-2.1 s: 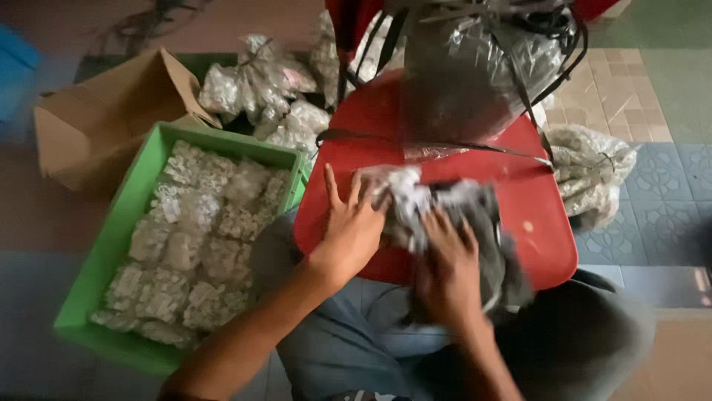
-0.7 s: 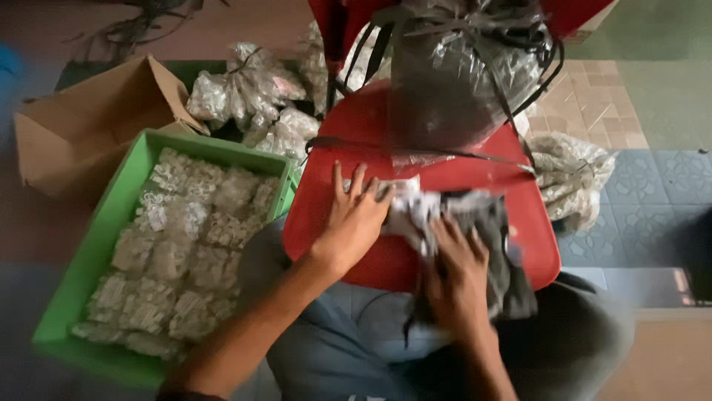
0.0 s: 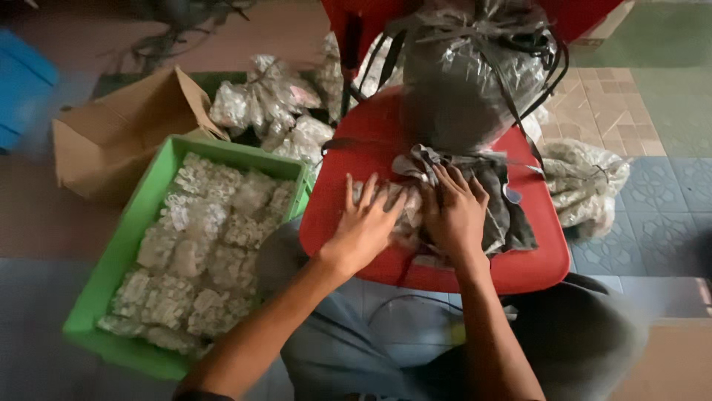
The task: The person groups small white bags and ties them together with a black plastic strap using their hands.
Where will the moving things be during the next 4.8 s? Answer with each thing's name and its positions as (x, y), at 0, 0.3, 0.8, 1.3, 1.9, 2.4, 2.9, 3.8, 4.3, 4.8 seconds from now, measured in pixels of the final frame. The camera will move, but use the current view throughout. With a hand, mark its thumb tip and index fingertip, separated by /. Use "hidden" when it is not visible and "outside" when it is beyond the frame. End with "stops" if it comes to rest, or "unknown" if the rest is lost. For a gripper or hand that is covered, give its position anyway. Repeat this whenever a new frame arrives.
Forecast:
small clear bag of white parts: (400, 212) (398, 211) (396, 194) (387, 205) (386, 223) (386, 201) (386, 202) (384, 215) stops
grey and white padded cloth: (473, 207) (487, 223) (490, 218) (490, 218) (452, 222) (439, 252) (445, 256) (433, 201) (435, 221) (487, 238)
left hand: (386, 233)/(405, 198) (385, 237)/(393, 201) (392, 181)/(392, 180) (376, 197)/(379, 172) (381, 241)/(374, 198) (342, 230)/(383, 185) (370, 220)/(384, 192) (378, 234)/(384, 208) (362, 221)/(372, 212) (386, 235)/(370, 198)
right hand: (423, 182)/(432, 161) (447, 203)/(448, 181) (449, 203)/(452, 183) (448, 206)/(457, 181) (428, 222)/(432, 188) (415, 276)/(405, 239) (409, 277)/(410, 243) (386, 167)/(389, 163) (401, 211)/(395, 183) (474, 211)/(470, 237)

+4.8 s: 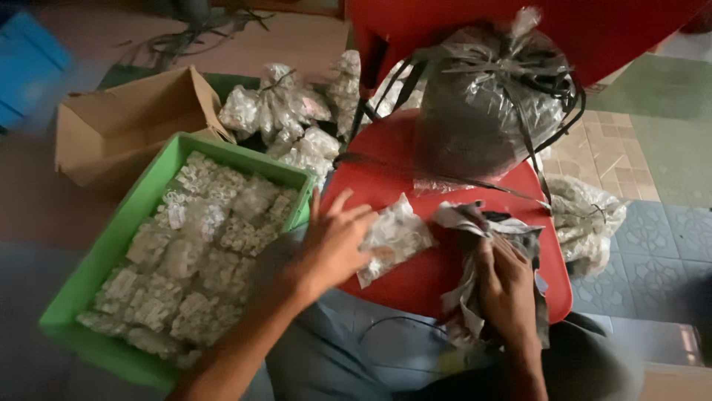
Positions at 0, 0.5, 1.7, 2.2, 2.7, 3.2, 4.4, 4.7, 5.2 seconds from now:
small clear bag of white parts: (393, 237) (385, 241) (388, 233) (388, 233) (386, 220) (387, 213) (383, 211) (375, 227) (377, 224)
grey and white padded cloth: (495, 271) (450, 238) (444, 238) (442, 232) (454, 247) (449, 268) (443, 269) (426, 226) (461, 274)
left hand: (392, 256)/(379, 218) (367, 248)/(376, 234) (380, 250)/(374, 232) (357, 239)/(371, 225) (364, 234)/(372, 218) (360, 232)/(374, 219) (352, 239)/(373, 208) (354, 239)/(372, 217) (372, 241)/(379, 201)
right hand: (484, 242)/(478, 267) (414, 202)/(408, 191) (410, 209)/(411, 189) (410, 198)/(407, 185) (409, 226)/(408, 206) (411, 252)/(417, 227) (397, 261)/(397, 232) (389, 190)/(390, 177) (427, 256)/(427, 230)

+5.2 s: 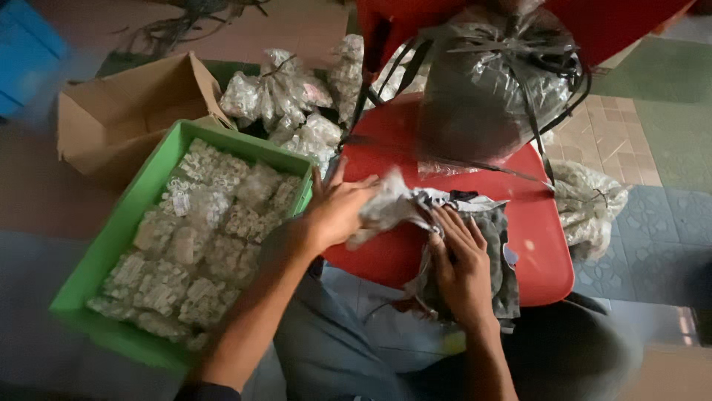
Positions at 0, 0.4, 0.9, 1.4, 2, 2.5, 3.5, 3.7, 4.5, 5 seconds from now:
small clear bag of white parts: (382, 207) (374, 213) (377, 201) (379, 203) (379, 203) (382, 201) (379, 171) (381, 165) (386, 170) (385, 174)
grey and white padded cloth: (465, 254) (433, 209) (469, 224) stops
black plastic strap: (447, 159) (447, 159) (447, 159) (449, 159) (484, 188) (472, 193) (497, 200) (501, 203) (510, 211) (498, 212)
left hand: (377, 224)/(384, 184) (358, 222)/(377, 196) (363, 201)/(371, 175) (368, 167)/(367, 149) (387, 165)/(397, 157) (371, 176)/(383, 161) (404, 136)/(396, 140) (377, 157)/(384, 143) (387, 144)/(391, 145) (380, 147)/(389, 150)
right hand: (432, 236)/(432, 211) (391, 177)/(393, 163) (409, 185)/(417, 171) (382, 149)/(382, 155) (404, 148)/(408, 147) (392, 156)/(397, 153) (384, 172)/(390, 157) (397, 157)/(405, 163) (412, 165)/(419, 171) (412, 162)/(413, 159)

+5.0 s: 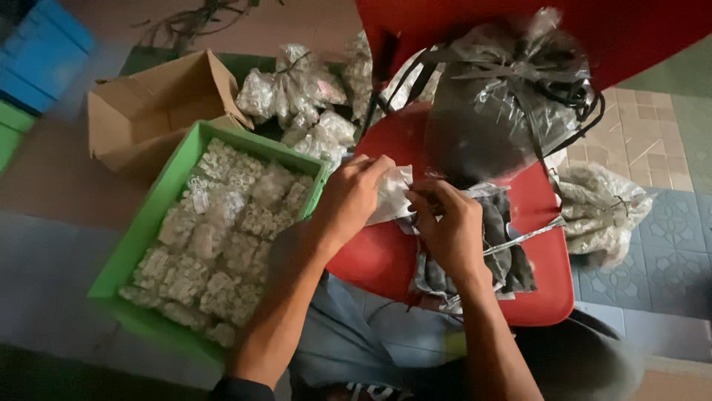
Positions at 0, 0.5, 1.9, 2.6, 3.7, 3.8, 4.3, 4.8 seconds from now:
black plastic strap: (492, 250) (491, 246) (488, 247) (481, 241) (486, 251) (486, 250) (484, 245) (486, 234)
left hand: (381, 174)/(390, 176) (389, 176)/(402, 178) (388, 176)/(395, 174) (391, 179)/(398, 177) (394, 178)/(401, 177) (396, 179)/(406, 176) (386, 180)/(400, 173) (397, 188)/(404, 187)
right hand: (411, 191)/(413, 188) (404, 188)/(412, 193) (408, 196)/(412, 194) (403, 196)/(409, 196) (407, 195)/(410, 195) (410, 194)/(411, 195) (399, 199)/(407, 191) (406, 184)/(427, 187)

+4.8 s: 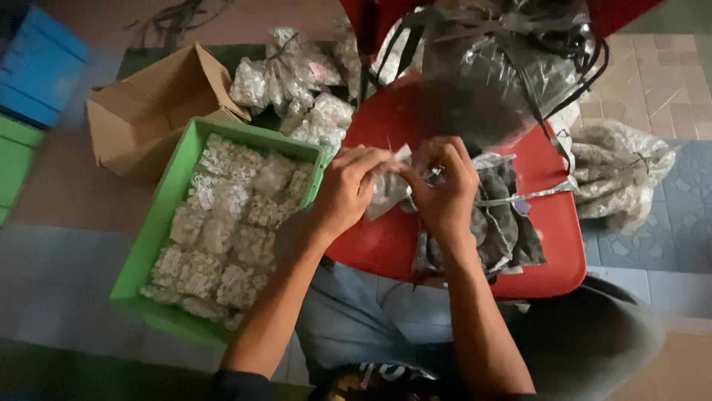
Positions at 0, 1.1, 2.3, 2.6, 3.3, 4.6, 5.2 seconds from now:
small clear bag of white parts: (387, 184) (401, 193) (393, 190) (392, 191) (480, 177) (511, 178) (514, 193)
black plastic strap: (485, 204) (486, 217) (496, 194) (495, 194) (432, 153) (442, 172) (446, 186)
left hand: (389, 165)/(396, 163) (391, 184)/(403, 190) (399, 185)/(400, 180) (404, 167)/(404, 169) (367, 126)/(379, 141) (395, 144)/(401, 164) (421, 170)/(408, 195)
right hand: (397, 159)/(420, 160) (412, 153)/(414, 165) (407, 138)/(417, 140) (403, 143)/(409, 129) (469, 175)/(476, 156) (513, 175)/(501, 171) (496, 189)/(524, 173)

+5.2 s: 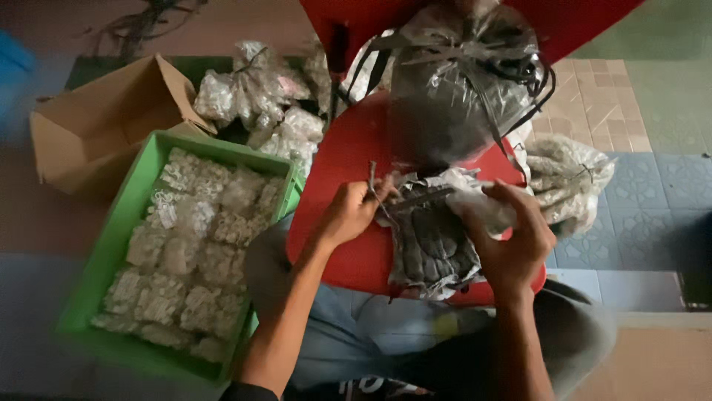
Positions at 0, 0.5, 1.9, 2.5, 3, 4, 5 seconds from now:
small clear bag of white parts: (481, 207) (480, 197) (533, 196) (544, 181) (544, 198) (550, 206) (544, 189)
black plastic strap: (417, 200) (423, 185) (478, 194) (491, 202) (498, 197) (507, 187) (521, 182)
left hand: (393, 185)/(381, 210) (423, 194)/(405, 219) (474, 202)/(458, 210) (472, 211)/(450, 215) (487, 203)/(462, 207) (502, 198)/(502, 183) (536, 188)/(526, 193)
right hand: (464, 204)/(488, 189) (485, 220)/(482, 189) (518, 198)/(523, 188) (544, 183)/(549, 185) (532, 200)/(534, 199) (534, 217)/(547, 201) (539, 197)/(543, 190)

